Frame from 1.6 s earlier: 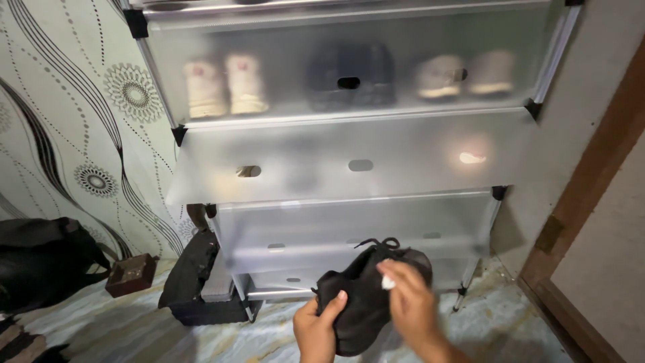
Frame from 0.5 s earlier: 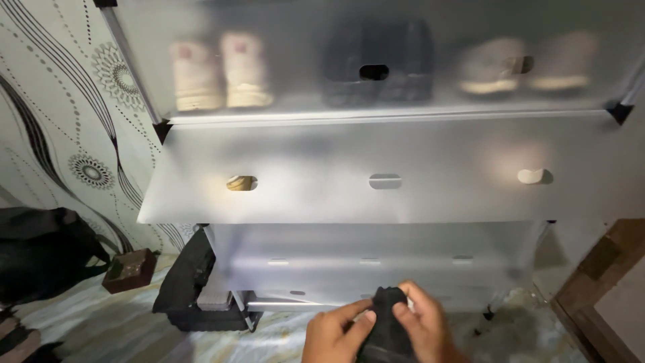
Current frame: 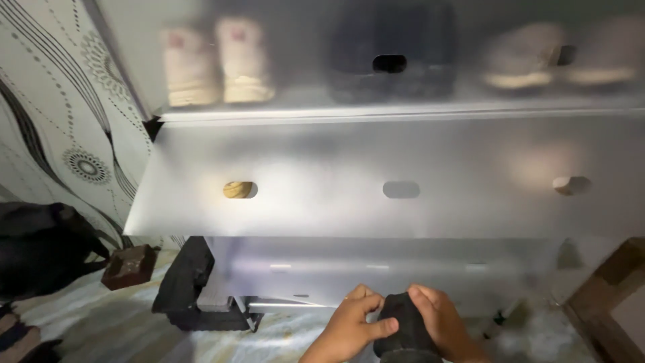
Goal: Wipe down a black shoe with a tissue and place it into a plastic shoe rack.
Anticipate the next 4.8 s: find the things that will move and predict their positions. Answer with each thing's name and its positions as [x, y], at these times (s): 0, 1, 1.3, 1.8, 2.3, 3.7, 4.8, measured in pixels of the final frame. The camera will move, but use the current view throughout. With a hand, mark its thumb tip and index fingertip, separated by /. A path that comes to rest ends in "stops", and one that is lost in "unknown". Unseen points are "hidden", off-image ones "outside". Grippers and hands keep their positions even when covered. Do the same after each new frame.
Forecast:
black lace-up shoe: [405, 331] outside outside outside outside outside outside
crumpled white tissue: hidden [581, 274] [537, 346] [487, 306] outside outside outside
left hand: [397, 331]/[387, 315] [553, 312]/[507, 310] [473, 301]/[437, 309] [424, 287]/[403, 313] [407, 294]/[381, 316] [423, 320]/[391, 344] [442, 312]/[422, 335]
right hand: [414, 293]/[415, 312] [574, 267]/[562, 236] [515, 351]/[526, 317] [479, 318]/[473, 293] outside outside outside

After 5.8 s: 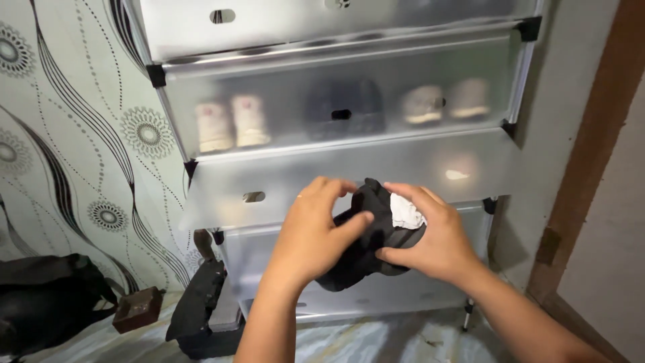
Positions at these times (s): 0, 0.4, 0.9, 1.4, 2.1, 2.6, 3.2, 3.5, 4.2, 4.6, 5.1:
black lace-up shoe: [368, 242] [374, 199] [384, 146] [340, 143] [328, 145] [321, 163] [316, 172] [307, 169] [306, 178] [306, 172] [285, 167]
crumpled white tissue: [405, 212] [440, 170] [506, 136] [460, 143] [420, 131] [401, 156] [384, 170] [344, 176] [356, 183] [348, 174] [373, 165]
left hand: [365, 215]/[352, 190] [340, 226]/[328, 198] [296, 186]/[264, 155] [307, 180]/[260, 140] [313, 183]/[268, 139] [334, 192]/[241, 154] [323, 197]/[242, 161] [323, 195]/[242, 162] [310, 202]/[236, 172] [310, 200]/[260, 169] [284, 197]/[232, 168]
right hand: [381, 252]/[386, 186] [400, 205]/[420, 147] [454, 162]/[486, 102] [441, 156]/[453, 110] [427, 143]/[432, 104] [408, 168]/[400, 138] [392, 183]/[388, 154] [359, 186]/[345, 157] [372, 198]/[357, 167] [364, 187]/[352, 159] [382, 174]/[376, 157]

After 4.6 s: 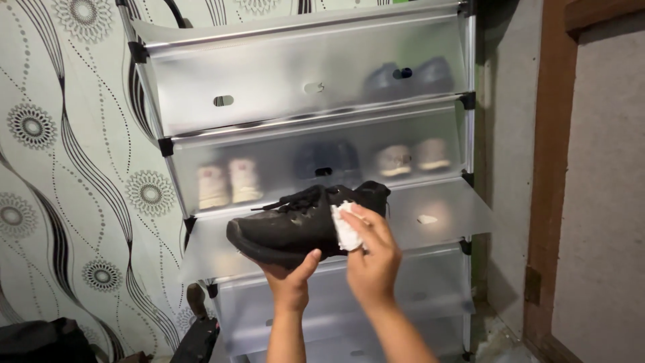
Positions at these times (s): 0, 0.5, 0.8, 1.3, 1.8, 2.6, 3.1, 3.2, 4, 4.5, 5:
black lace-up shoe: [307, 227] [288, 223] [287, 222] [299, 227] [307, 235] [312, 247] [328, 267] [332, 267] [337, 281] [326, 281] [313, 304]
crumpled white tissue: [347, 226] [368, 217] [377, 218] [331, 234] [320, 242] [347, 245] [343, 234] [345, 232] [360, 228] [368, 231] [346, 247]
left hand: [313, 253]/[265, 227] [288, 251]/[239, 227] [287, 249]/[233, 229] [310, 255]/[243, 229] [330, 264]/[261, 229] [326, 272]/[266, 220] [342, 295]/[305, 231] [345, 299]/[312, 232] [343, 306]/[316, 231] [304, 289]/[274, 221] [267, 291]/[288, 267]
right hand: [362, 237]/[349, 211] [377, 224]/[370, 209] [388, 228]/[381, 208] [353, 248]/[336, 219] [336, 246]/[324, 228] [351, 247]/[342, 236] [327, 244]/[332, 223] [321, 261]/[336, 230] [357, 232]/[344, 231] [356, 232]/[358, 237] [339, 262]/[341, 250]

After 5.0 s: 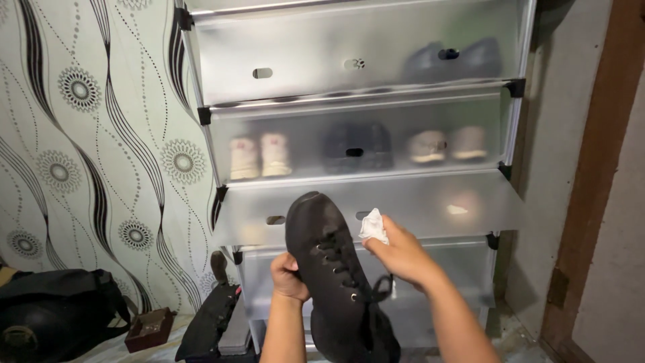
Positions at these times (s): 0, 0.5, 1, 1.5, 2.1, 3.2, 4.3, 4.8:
black lace-up shoe: [335, 279] [345, 280] [359, 258] [351, 243] [333, 250] [347, 263] [341, 274] [345, 262]
crumpled white tissue: [373, 228] [384, 231] [413, 216] [406, 214] [349, 245] [379, 246] [362, 249] [363, 285]
left hand: [292, 262]/[313, 242] [310, 249]/[320, 248] [342, 233]/[332, 209] [360, 271]/[315, 208] [336, 261]/[320, 216] [349, 272]/[339, 223] [341, 246]/[327, 227] [333, 234]/[319, 214]
right hand: [366, 241]/[367, 230] [366, 235]/[363, 234] [394, 211]/[398, 218] [387, 210]/[393, 213] [363, 248]/[355, 234] [391, 257]/[366, 239] [367, 266]/[352, 244] [377, 300]/[357, 282]

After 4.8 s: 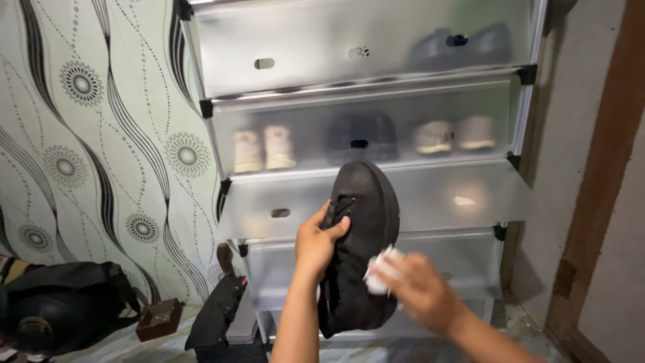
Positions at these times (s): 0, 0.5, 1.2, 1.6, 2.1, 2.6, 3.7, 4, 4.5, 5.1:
black lace-up shoe: [361, 249] [347, 229] [328, 213] [347, 203] [336, 208] [319, 215] [404, 192] [401, 202] [381, 206] [374, 204]
crumpled white tissue: [381, 272] [369, 294] [401, 244] [374, 296] [387, 258] [385, 230] [451, 212] [493, 188] [453, 264] [450, 270]
left hand: [348, 221]/[333, 201] [329, 210]/[311, 198] [300, 202]/[294, 192] [323, 198]/[307, 184] [312, 203]/[300, 193] [290, 211]/[279, 208] [392, 214]/[364, 183] [385, 216]/[390, 189] [381, 225]/[389, 203] [368, 223]/[378, 211]
right hand: [395, 287]/[375, 270] [392, 308]/[367, 291] [417, 262]/[397, 241] [391, 308]/[371, 293] [397, 275]/[377, 259] [404, 245]/[387, 223] [472, 216]/[462, 186] [493, 190]/[480, 174] [441, 224]/[441, 203] [446, 229]/[439, 200]

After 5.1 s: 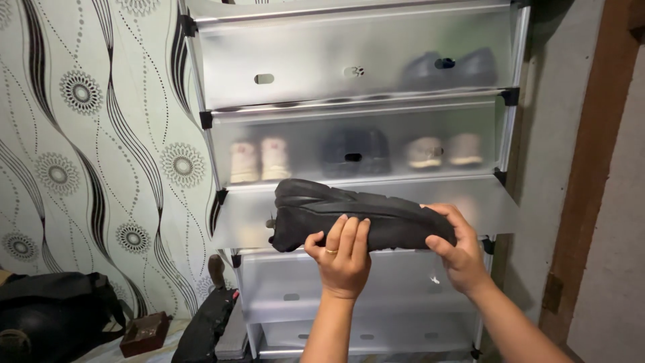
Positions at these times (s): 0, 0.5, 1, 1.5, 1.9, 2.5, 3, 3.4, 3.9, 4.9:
black lace-up shoe: [361, 215] [357, 213] [359, 214] [364, 214] [363, 216] [369, 217] [378, 221] [379, 241] [373, 228] [379, 229]
crumpled white tissue: [434, 280] [431, 280] [432, 281] [435, 279] [433, 279] [441, 279] [440, 248] hidden hidden [406, 210]
left hand: [355, 233]/[364, 221] [352, 231]/[364, 216] [352, 231]/[361, 217] [356, 233]/[367, 213] [357, 234]/[369, 217] [362, 238]/[368, 214] [357, 239]/[359, 216] [349, 218]/[353, 213] [392, 226]/[354, 203] [384, 225]/[357, 218]
right hand: [430, 239]/[423, 212] [428, 239]/[422, 213] [424, 240]/[420, 214] [426, 236]/[425, 215] [426, 235]/[425, 217] [431, 234]/[430, 219] [437, 219]/[429, 209] [414, 235]/[402, 224] [406, 232]/[393, 219] [424, 229]/[413, 196]

